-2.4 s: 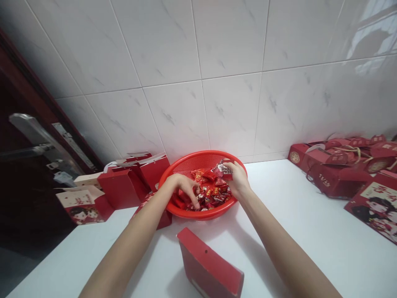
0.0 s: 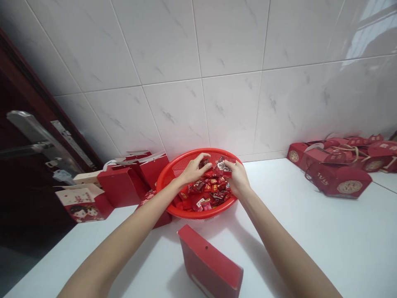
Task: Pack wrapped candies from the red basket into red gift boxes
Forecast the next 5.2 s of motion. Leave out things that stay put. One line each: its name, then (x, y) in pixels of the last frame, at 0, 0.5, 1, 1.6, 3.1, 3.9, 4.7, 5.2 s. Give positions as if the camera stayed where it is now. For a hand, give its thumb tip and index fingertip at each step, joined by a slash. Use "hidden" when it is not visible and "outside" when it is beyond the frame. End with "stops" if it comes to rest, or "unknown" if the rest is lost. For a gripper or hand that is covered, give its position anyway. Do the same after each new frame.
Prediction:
left hand: (212, 166)/(212, 160) (215, 172)/(216, 156) (215, 176)/(216, 161) (199, 172)/(201, 176) (214, 186)/(211, 183) (218, 176)/(219, 181) (211, 164)/(211, 155) (194, 169)/(198, 165)

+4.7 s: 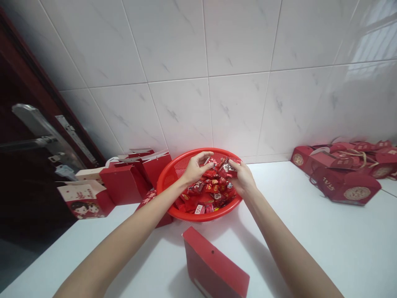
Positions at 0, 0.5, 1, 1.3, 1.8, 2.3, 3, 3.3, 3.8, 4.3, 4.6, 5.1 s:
red gift box with oval window: (215, 267) (215, 267) (221, 276) (234, 274) (214, 252) (222, 266) (220, 263) (217, 256) (218, 243) (213, 226) (210, 233) (210, 237)
handful of red wrapped candies: (226, 168) (227, 166) (232, 157) (255, 173) (255, 228) (231, 252) (221, 270) (221, 275) (221, 282) (219, 261) (212, 271) (211, 266)
left hand: (215, 164)/(215, 155) (200, 168)/(203, 165) (205, 241)/(212, 262) (212, 237)/(224, 233) (209, 235)/(207, 247) (218, 286)/(212, 255) (217, 285)/(215, 250) (213, 245)/(215, 228) (211, 228)/(215, 209) (198, 205)/(197, 177) (199, 206)/(197, 188) (198, 215)/(196, 215)
right hand: (226, 159)/(229, 159) (229, 157)/(231, 157) (238, 147)/(233, 145) (259, 154)/(257, 156) (265, 225)/(260, 217) (227, 257)/(227, 269) (227, 265)/(217, 283) (219, 246)/(210, 254) (221, 224)/(210, 220) (228, 197)/(218, 178) (220, 200)/(216, 200) (214, 207)/(223, 211)

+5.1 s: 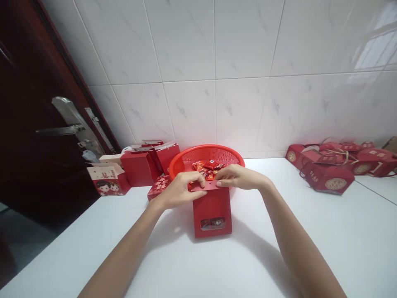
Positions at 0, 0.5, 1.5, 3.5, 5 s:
red gift box with oval window: (212, 210) (212, 210) (255, 216) hidden outside
red gift box with gold characters: (159, 188) (159, 188) (159, 188) (162, 193) (227, 244)
handful of red wrapped candies: (213, 223) (213, 223) (253, 231) hidden hidden
left hand: (204, 190)/(202, 190) (204, 187)/(192, 196) (232, 207)/(232, 190) (166, 180)/(156, 188) (232, 210)/(228, 207)
right hand: (217, 184)/(223, 188) (216, 186)/(225, 188) (269, 192)/(266, 194) (252, 236)/(243, 236) (235, 237)/(239, 215)

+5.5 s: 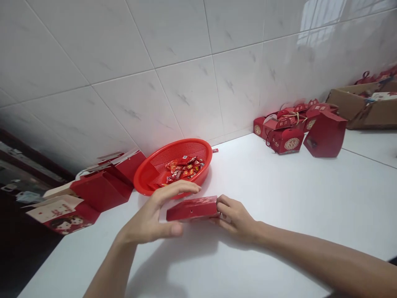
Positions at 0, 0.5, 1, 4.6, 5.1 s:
red gift box with gold characters: (194, 211) (198, 208) (197, 212) (177, 210) (177, 210)
left hand: (189, 229)/(199, 192) (184, 204)/(188, 196) (190, 205)/(195, 195) (201, 181)/(200, 162) (200, 176)/(201, 168)
right hand: (213, 216)/(214, 218) (214, 214)/(223, 219) (217, 214)/(223, 220) unknown

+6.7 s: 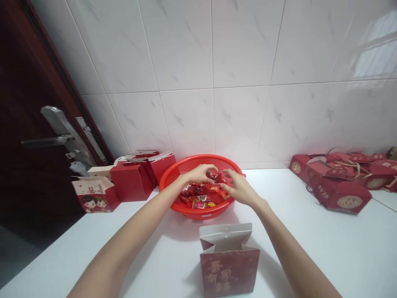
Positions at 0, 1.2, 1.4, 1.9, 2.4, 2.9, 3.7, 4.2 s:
left hand: (215, 184)/(218, 174) (212, 203)/(212, 198) (216, 180)/(213, 183) (221, 177)/(219, 181) (221, 175)/(222, 180) (219, 179)/(224, 177) (214, 181)/(222, 173) (219, 179)/(223, 169)
right hand: (223, 184)/(220, 178) (223, 183)/(223, 186) (223, 183)/(222, 184) (221, 183)/(220, 181) (224, 186)/(220, 185) (221, 185)/(221, 180) (221, 183)/(221, 175) (219, 182)/(220, 179)

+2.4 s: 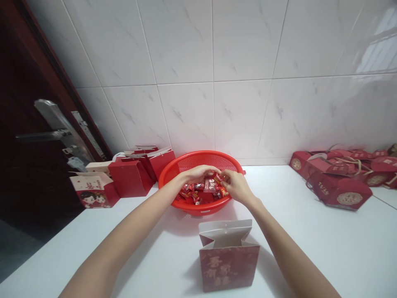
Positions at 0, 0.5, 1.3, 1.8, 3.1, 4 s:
left hand: (220, 171)/(222, 177) (219, 176)/(224, 174) (214, 177)/(221, 170) (219, 175)/(223, 165) (214, 195)/(217, 186) (210, 189)/(214, 182)
right hand: (224, 182)/(220, 181) (221, 182)/(220, 176) (221, 180)/(220, 171) (218, 179)/(219, 175) (227, 186)/(225, 177) (224, 183)/(226, 176)

